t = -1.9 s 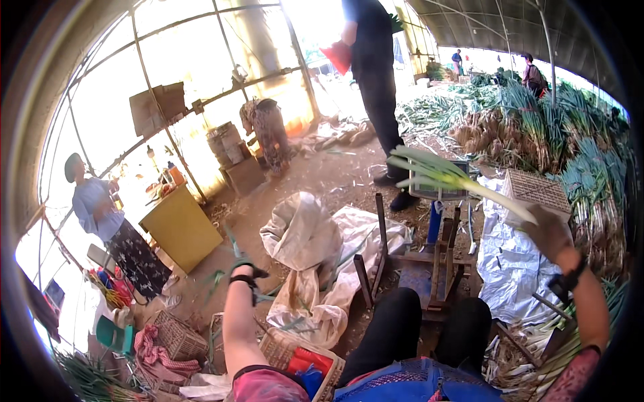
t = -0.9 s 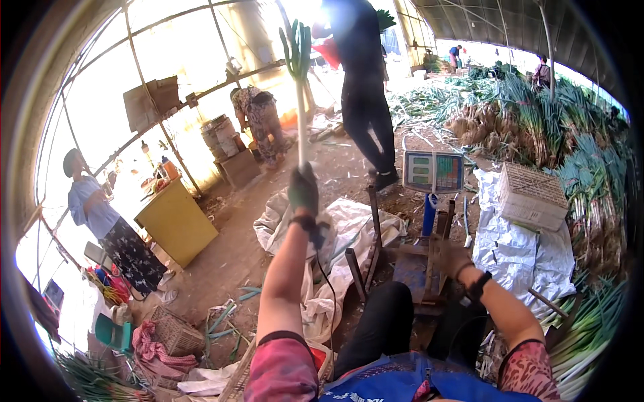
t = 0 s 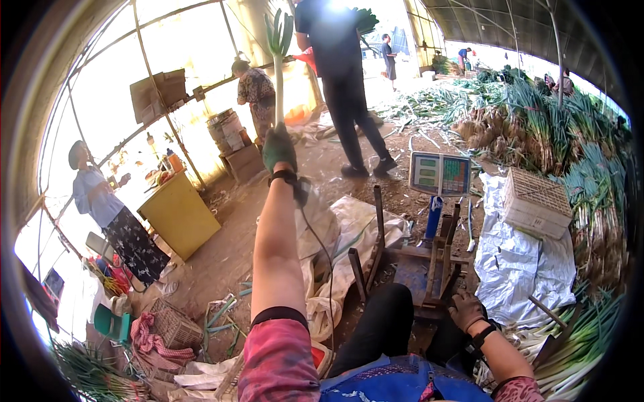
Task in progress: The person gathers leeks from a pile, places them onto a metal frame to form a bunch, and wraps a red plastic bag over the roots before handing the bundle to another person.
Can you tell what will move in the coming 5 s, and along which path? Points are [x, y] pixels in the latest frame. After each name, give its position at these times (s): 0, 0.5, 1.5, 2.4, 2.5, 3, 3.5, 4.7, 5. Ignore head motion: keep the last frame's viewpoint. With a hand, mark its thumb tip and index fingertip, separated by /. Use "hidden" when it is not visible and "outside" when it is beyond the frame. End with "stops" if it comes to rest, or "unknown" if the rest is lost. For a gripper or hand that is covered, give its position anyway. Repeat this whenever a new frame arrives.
single peeled leek: [279, 82] [275, 93] [480, 187] [431, 292] [422, 295] [341, 291] [332, 289] [340, 292] [340, 286]
metal frame end plate with two prongs: [556, 338] [556, 338] [556, 338] [556, 338] [556, 338] [561, 350] [561, 349] [543, 291] [534, 272]
left hand: [282, 120]/[283, 130] [279, 131]/[280, 139] [394, 260]/[401, 256] [438, 298]/[438, 272] [424, 295]/[427, 279] [316, 253]/[322, 252] [312, 254]/[317, 252] [336, 251]/[340, 249] [338, 255]/[342, 252]
right hand: [451, 308]/[455, 296] [449, 305]/[452, 297] [438, 224]/[440, 205] [457, 313]/[456, 311] [463, 316]/[467, 306] [566, 331]/[569, 335] [573, 334]/[573, 343] [554, 287]/[558, 284] [542, 271]/[546, 268]

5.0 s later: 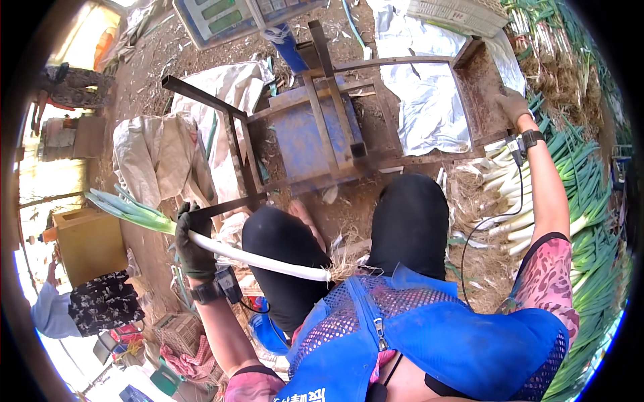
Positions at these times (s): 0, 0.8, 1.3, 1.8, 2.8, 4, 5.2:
single peeled leek: [216, 247] [211, 242] [213, 232] [219, 217] [211, 219] [322, 146] [333, 134]
metal frame end plate with two prongs: [483, 92] [428, 86] [438, 92] [432, 84] [431, 86] [427, 90] [427, 90]
left hand: [183, 216]/[186, 201] [182, 216]/[184, 202] [182, 203]/[185, 192] [181, 206]/[188, 197] [168, 220]/[180, 209] [258, 190]/[264, 175] [279, 326]/[280, 323]
right hand: [497, 93]/[499, 88] [443, 83]/[444, 75] [450, 90]/[453, 86] [446, 84]/[449, 78] [441, 77]/[449, 59] [373, 135]/[363, 124] [456, 144]/[455, 136]

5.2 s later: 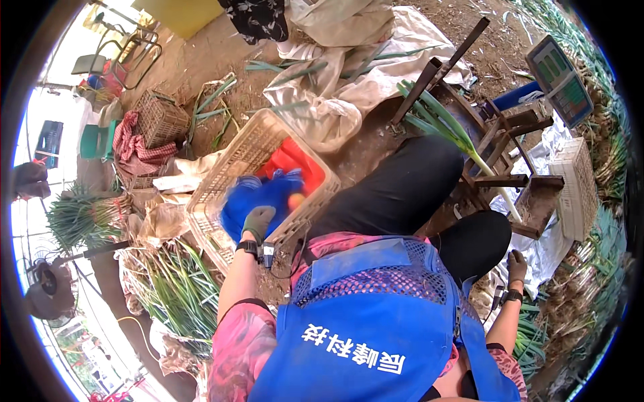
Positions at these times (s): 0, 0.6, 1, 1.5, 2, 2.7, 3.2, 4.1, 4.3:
left hand: [275, 207]/[275, 206] [304, 177]/[309, 173] [379, 192]/[388, 189] [462, 237]/[469, 237] [477, 271]/[486, 273] [479, 264]/[487, 263] [482, 273]/[488, 274] stops
right hand: [511, 250]/[512, 246] [473, 281]/[475, 279] [443, 298]/[448, 300] [403, 312]/[407, 312] [448, 335]/[447, 334] [479, 336]/[475, 342] [455, 385]/outside [421, 398]/outside [426, 388]/[422, 392]

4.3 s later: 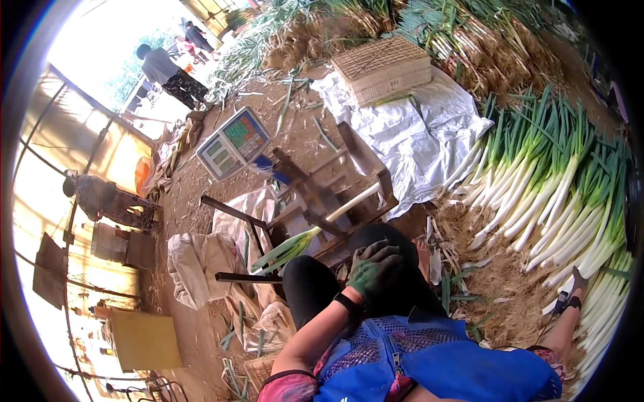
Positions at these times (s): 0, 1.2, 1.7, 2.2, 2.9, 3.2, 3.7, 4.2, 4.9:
bunch of peeled leeks: [579, 246] [539, 246] [540, 247] [529, 180] [290, 126] [331, 200] [316, 218] [313, 219] [316, 209]
left hand: [398, 268]/[400, 255] [482, 283]/[486, 275] [457, 290]/[471, 280] [415, 287]/[422, 259] [289, 244]/[288, 234] [341, 271]/[336, 267] [270, 241]/[275, 238] [274, 255]/[259, 261] [290, 217]/[281, 196]
right hand: [577, 266]/[583, 266] [529, 257]/[514, 248] [533, 256]/[523, 242] [512, 183]/[497, 171] [270, 158]/[258, 142] [332, 192]/[324, 189] [338, 199]/[330, 189] [351, 199]/[341, 195] [345, 175]/[339, 167]

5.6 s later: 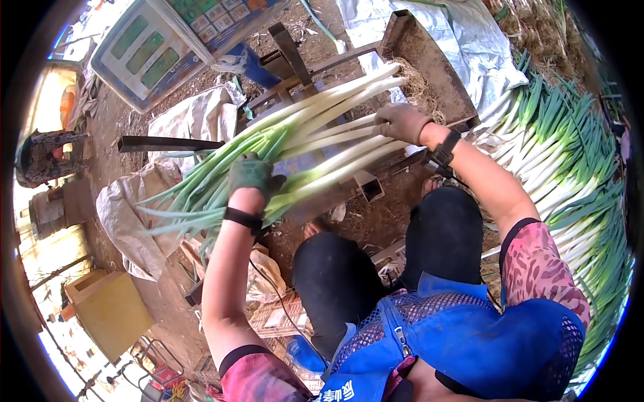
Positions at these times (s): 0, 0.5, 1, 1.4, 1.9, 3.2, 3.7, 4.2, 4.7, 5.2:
bunch of peeled leeks: [300, 129] [293, 129] [294, 131] [296, 136] [299, 128] [314, 145] [316, 152] [313, 141] stops
thin long-leaved leek: hidden hidden hidden [352, 130] [531, 27] hidden hidden hidden hidden hidden
left hand: [281, 179]/[268, 167] [248, 138]/[245, 133] [240, 138]/[243, 124] [265, 148]/[252, 129] [278, 168]/[274, 145] [291, 146]/[279, 132] [294, 148]/[277, 139] [279, 139]/[278, 143] [224, 165]/[223, 155] [245, 197]/[243, 181]
right hand: [378, 130]/[377, 119] [378, 115]/[374, 109] [384, 102]/[380, 97] [437, 108]/[433, 99] unknown

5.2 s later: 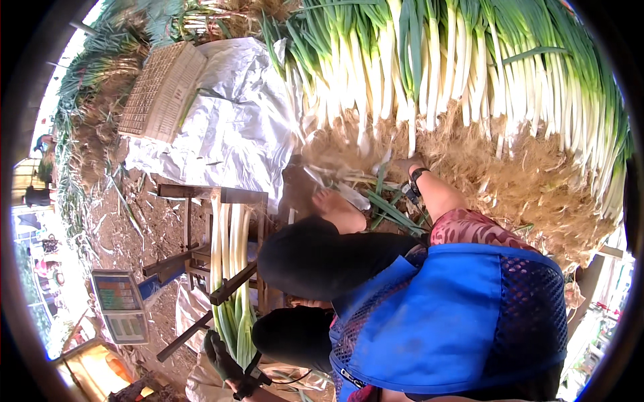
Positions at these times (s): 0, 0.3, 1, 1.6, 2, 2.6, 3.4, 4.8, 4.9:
thick peeled leek: [412, 126] [401, 116] [145, 193] [237, 282] [243, 276] [248, 277] [241, 279] stops
left hand: [212, 337]/[209, 330] [215, 342]/[212, 335] [229, 345]/[221, 337] [239, 320]/[225, 316] [241, 302]/[235, 301] [243, 296]/[238, 292] [236, 330]/[227, 323] [262, 321]/[258, 318] [261, 319]/[256, 315]
right hand: [396, 155]/[419, 152] [397, 151]/[406, 137] [154, 216]/[123, 186] [245, 239]/[238, 234] [249, 234]/[230, 237] [243, 222]/[229, 220] [434, 70]/[458, 75] [440, 68]/[474, 70] [440, 65]/[473, 68]

